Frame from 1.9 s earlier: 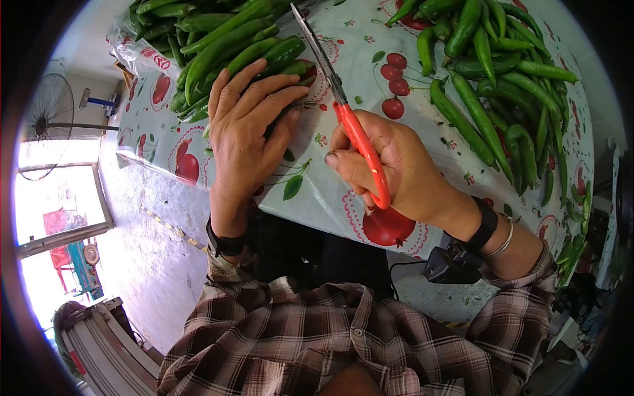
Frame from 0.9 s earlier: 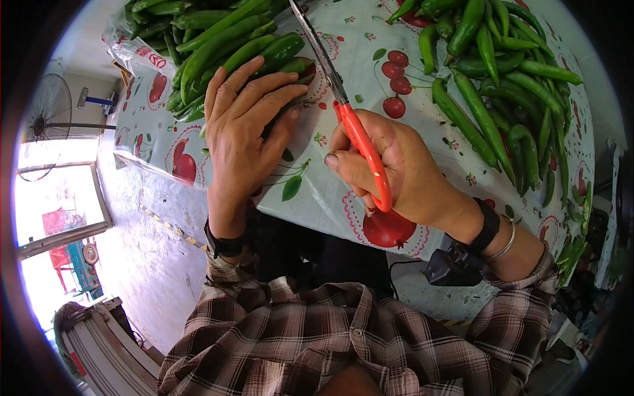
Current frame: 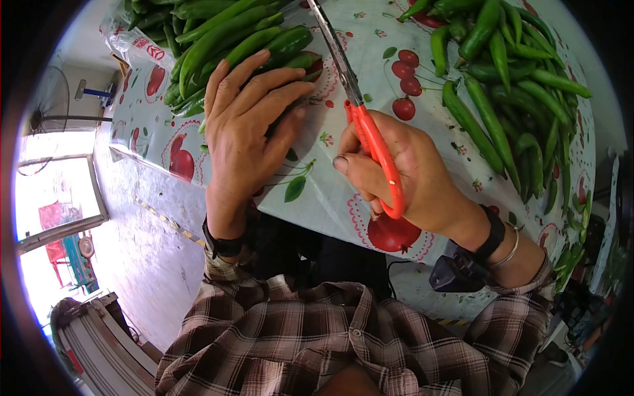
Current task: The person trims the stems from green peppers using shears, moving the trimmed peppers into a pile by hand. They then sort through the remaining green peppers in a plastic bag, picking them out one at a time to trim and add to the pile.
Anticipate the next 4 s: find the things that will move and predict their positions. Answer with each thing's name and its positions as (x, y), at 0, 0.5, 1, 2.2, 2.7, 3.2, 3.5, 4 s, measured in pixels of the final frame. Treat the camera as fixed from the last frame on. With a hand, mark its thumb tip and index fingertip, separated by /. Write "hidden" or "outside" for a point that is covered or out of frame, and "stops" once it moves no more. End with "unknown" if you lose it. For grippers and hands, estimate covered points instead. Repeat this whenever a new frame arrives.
right hand: (341, 165)/(344, 156) (341, 164)/(344, 157) (343, 165)/(346, 158) (343, 165)/(339, 144) (340, 164)/(346, 159) (340, 164)/(346, 159) (341, 164)/(346, 159) (341, 164)/(342, 151)

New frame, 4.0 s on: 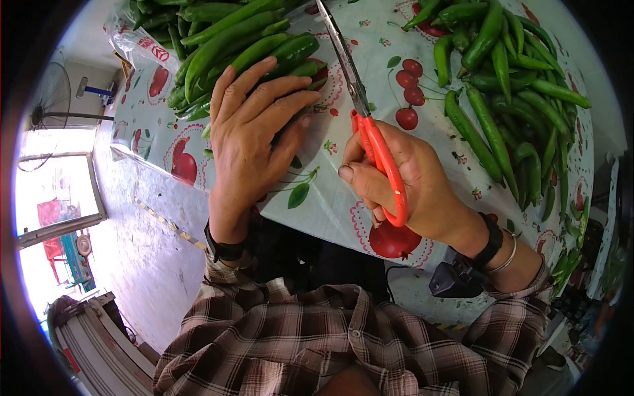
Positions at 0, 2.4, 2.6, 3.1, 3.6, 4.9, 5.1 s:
right hand: (347, 172)/(347, 160) (347, 175)/(347, 161) (347, 174)/(345, 155) (348, 175)/(347, 154) (346, 175)/(356, 170) (347, 175)/(352, 163) (350, 174)/(352, 167)

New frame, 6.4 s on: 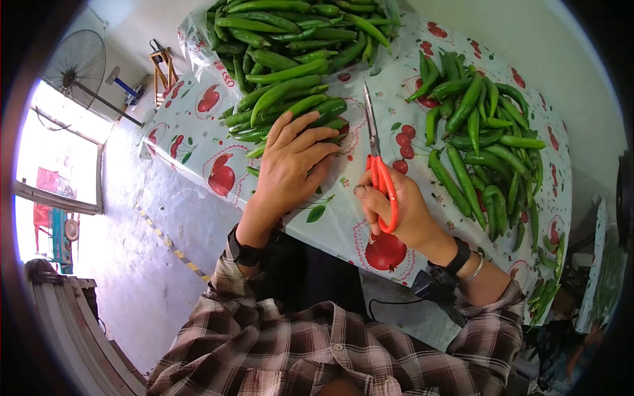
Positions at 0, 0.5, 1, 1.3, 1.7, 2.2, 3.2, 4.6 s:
bunch of green peppers: (313, 130) (313, 130) (313, 130) (313, 130) (309, 148) (312, 156) (298, 194) (296, 185)
left hand: (323, 160)/(333, 148) (312, 166)/(321, 111) (300, 175)/(319, 119) (289, 173)/(311, 118) (286, 181)/(316, 129) (288, 181)/(325, 147) (279, 208)/(307, 192) (279, 204)/(312, 161)

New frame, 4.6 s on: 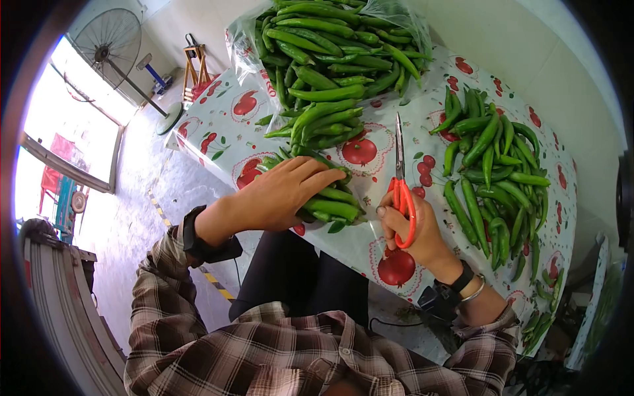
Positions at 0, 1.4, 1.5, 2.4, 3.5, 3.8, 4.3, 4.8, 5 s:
bunch of green peppers: (322, 198) (314, 96) (320, 47) (295, 38) (295, 38) (295, 38) hidden hidden hidden
curved green pepper: hidden (328, 196) (328, 196) (328, 196) (337, 67) (334, 74) stops
short green pepper: hidden (281, 166) (281, 166) (278, 186) hidden hidden hidden hidden hidden
left hand: (305, 213)/(343, 178) (292, 109)/(315, 63) (304, 60)/(322, 16) (309, 199)/(303, 176) (327, 92)/(312, 76) (346, 104)/(327, 72) (359, 108)/(348, 61) (344, 121)/(332, 74) (332, 181)/(315, 180)

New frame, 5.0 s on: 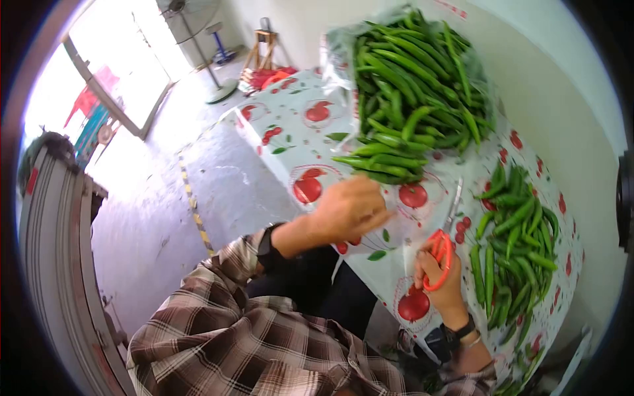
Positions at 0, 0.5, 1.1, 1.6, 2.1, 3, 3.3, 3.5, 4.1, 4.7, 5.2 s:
red-handled shears: (445, 235) (444, 233) (445, 234) (445, 243) (448, 236) (514, 275) (520, 280) (519, 278) (509, 275) (506, 272) (504, 271)
handful of long green peppers: (482, 274) (482, 274) (482, 274) (482, 274) (482, 274) (497, 251) (489, 260) (495, 231) (512, 186) (482, 173) (458, 183)
slender light green pepper: (483, 224) (483, 224) (483, 224) (483, 224) (483, 224) (483, 224) (483, 224) (483, 224) (483, 224) (456, 196) (428, 210)
left hand: (391, 216)/(376, 210) (382, 230)/(365, 232) (381, 226)/(365, 229) (375, 225)/(362, 228) (378, 218)/(360, 225) (469, 296)/(491, 286) (469, 272)/(486, 263) (477, 237)/(487, 221) (503, 208)/(503, 182) (487, 193)/(483, 184) (467, 199)/(463, 191)
right hand: (420, 255)/(419, 257) (422, 251)/(421, 253) (422, 251)/(423, 250) (423, 250)/(426, 253) (425, 253)/(424, 256) (484, 280)/(482, 280) (493, 281)/(491, 281) (493, 279)/(491, 280) (483, 278)/(481, 281) stops

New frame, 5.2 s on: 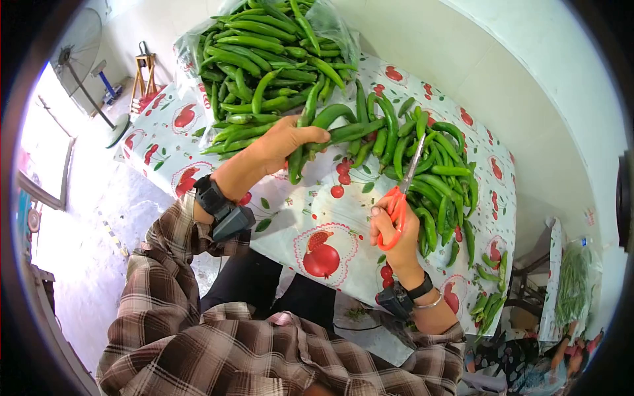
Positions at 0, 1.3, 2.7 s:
handful of long green peppers: (322, 129) (272, 118) (252, 111)
slender light green pepper: (295, 164) (320, 194) (320, 194)
left hand: (327, 138)/(326, 134) (254, 134)/(261, 110) (252, 141)/(247, 78)

